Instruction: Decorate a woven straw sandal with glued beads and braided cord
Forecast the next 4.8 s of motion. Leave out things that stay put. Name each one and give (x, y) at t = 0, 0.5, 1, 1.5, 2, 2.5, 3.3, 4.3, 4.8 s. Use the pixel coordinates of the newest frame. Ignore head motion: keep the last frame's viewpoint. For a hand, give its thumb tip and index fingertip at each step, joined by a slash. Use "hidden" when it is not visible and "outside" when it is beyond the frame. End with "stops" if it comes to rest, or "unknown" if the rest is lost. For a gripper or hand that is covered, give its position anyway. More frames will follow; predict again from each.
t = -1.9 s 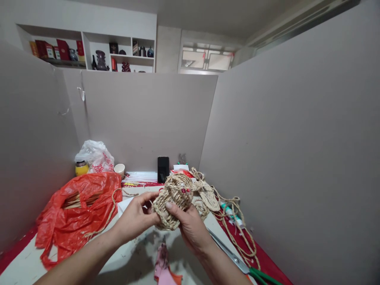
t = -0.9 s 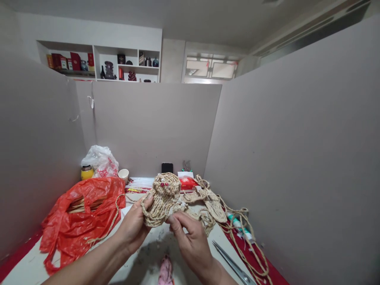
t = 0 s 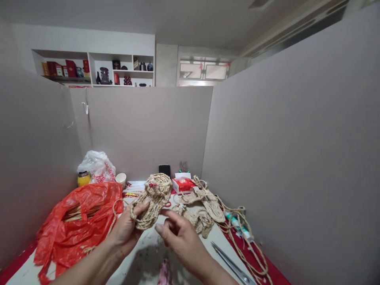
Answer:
woven straw sandal with red beads: (152, 200) (156, 204) (160, 208) (163, 212) (158, 223) (147, 212) (151, 216) (159, 217) (155, 218)
left hand: (150, 202)/(151, 199) (154, 206)/(157, 206) (160, 213)/(163, 202) (149, 203)/(150, 186) (156, 222)/(159, 198) (146, 210)/(147, 196) (150, 214)/(154, 203) unknown
right hand: (161, 219)/(159, 215) (161, 214)/(160, 229) (169, 211)/(165, 212) (170, 206)/(166, 207) (164, 214)/(162, 217) (173, 209)/(175, 206) (172, 212)/(172, 208) (158, 221)/(165, 207) (158, 219)/(161, 206)

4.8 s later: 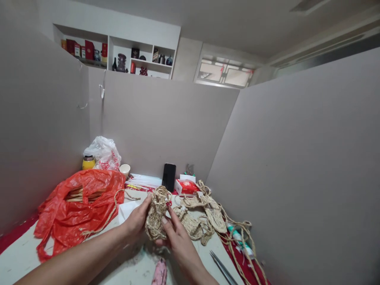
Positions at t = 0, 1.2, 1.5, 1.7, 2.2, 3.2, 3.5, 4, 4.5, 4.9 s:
woven straw sandal with red beads: (158, 214) (165, 209) (167, 211) (167, 212) (163, 224) (170, 237) (171, 235) (162, 214) (176, 208) (173, 209)
left hand: (153, 195)/(163, 197) (165, 204)/(169, 206) (167, 204)/(174, 207) (167, 205)/(174, 208) (173, 228)/(175, 220) (184, 236)/(184, 234) (185, 234)/(185, 229) (169, 214)/(170, 208) (165, 214)/(167, 205) (162, 206)/(163, 207)
right hand: (163, 216)/(165, 204) (175, 213)/(171, 218) (175, 214)/(175, 222) (177, 214)/(176, 217) (177, 222)/(178, 227) (179, 234)/(169, 225) (180, 231)/(171, 225) (186, 208)/(176, 222) (183, 208)/(179, 217) (181, 209)/(180, 222)

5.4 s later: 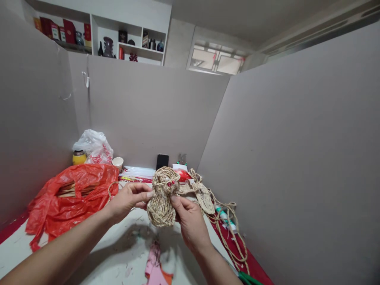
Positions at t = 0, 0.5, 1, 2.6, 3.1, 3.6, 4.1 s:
woven straw sandal with red beads: (163, 196) (162, 197) (162, 199) (200, 177) (194, 181) stops
left hand: (154, 195)/(153, 197) (153, 195)/(151, 196) (155, 197)/(153, 199) (145, 203)/(150, 199) (142, 204)/(148, 201) (144, 203)/(148, 198) (150, 209)/(153, 200)
right hand: (172, 197)/(170, 211) (170, 197)/(166, 208) (167, 197)/(162, 205) (205, 171)/(206, 171) (199, 175)/(200, 174) (147, 206)/(149, 210) (153, 204)/(156, 209)

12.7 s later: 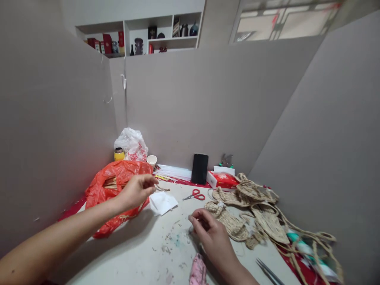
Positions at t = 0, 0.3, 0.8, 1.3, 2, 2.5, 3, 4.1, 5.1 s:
short braided straw cord: (148, 192) (150, 186) (149, 187) (198, 247) (326, 248) (327, 274) hidden hidden hidden
left hand: (155, 188)/(158, 187) (157, 181)/(156, 179) (153, 172)/(152, 175) (185, 208)/(184, 206) (184, 220)/(182, 220) (179, 216)/(174, 229) (186, 229)/(176, 238) (165, 196)/(167, 203) (157, 198)/(157, 200)
right hand: (191, 216)/(193, 222) (195, 213)/(194, 220) (192, 211)/(190, 216) (216, 200)/(202, 206) (321, 221)/(324, 216) (303, 233)/(302, 225) (185, 234)/(183, 230) (200, 212)/(204, 223) (171, 202)/(173, 200)

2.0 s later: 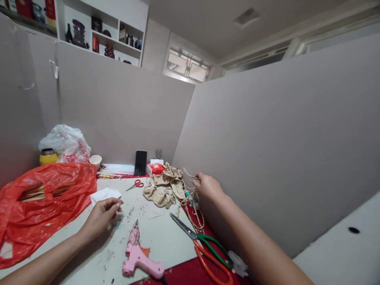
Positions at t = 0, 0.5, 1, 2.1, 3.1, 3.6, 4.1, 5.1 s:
short braided straw cord: (194, 194) (194, 206) hidden hidden hidden hidden hidden hidden
white folded tissue: (106, 196) (106, 196) (106, 196) (106, 196) (106, 201) (103, 190) (97, 196) (90, 217)
left hand: (123, 204)/(123, 206) (120, 203)/(115, 216) (125, 211)/(116, 222) (107, 189)/(109, 195) (101, 197)/(101, 199) (97, 189)/(97, 190) (88, 194)/(94, 193) (115, 193)/(115, 195)
right hand: (194, 181)/(195, 179) (188, 190)/(189, 186) (124, 214)/(122, 213) (138, 196)/(140, 204) (115, 197)/(117, 195) (117, 202)/(119, 201) (122, 193)/(123, 193) (111, 189)/(112, 183)

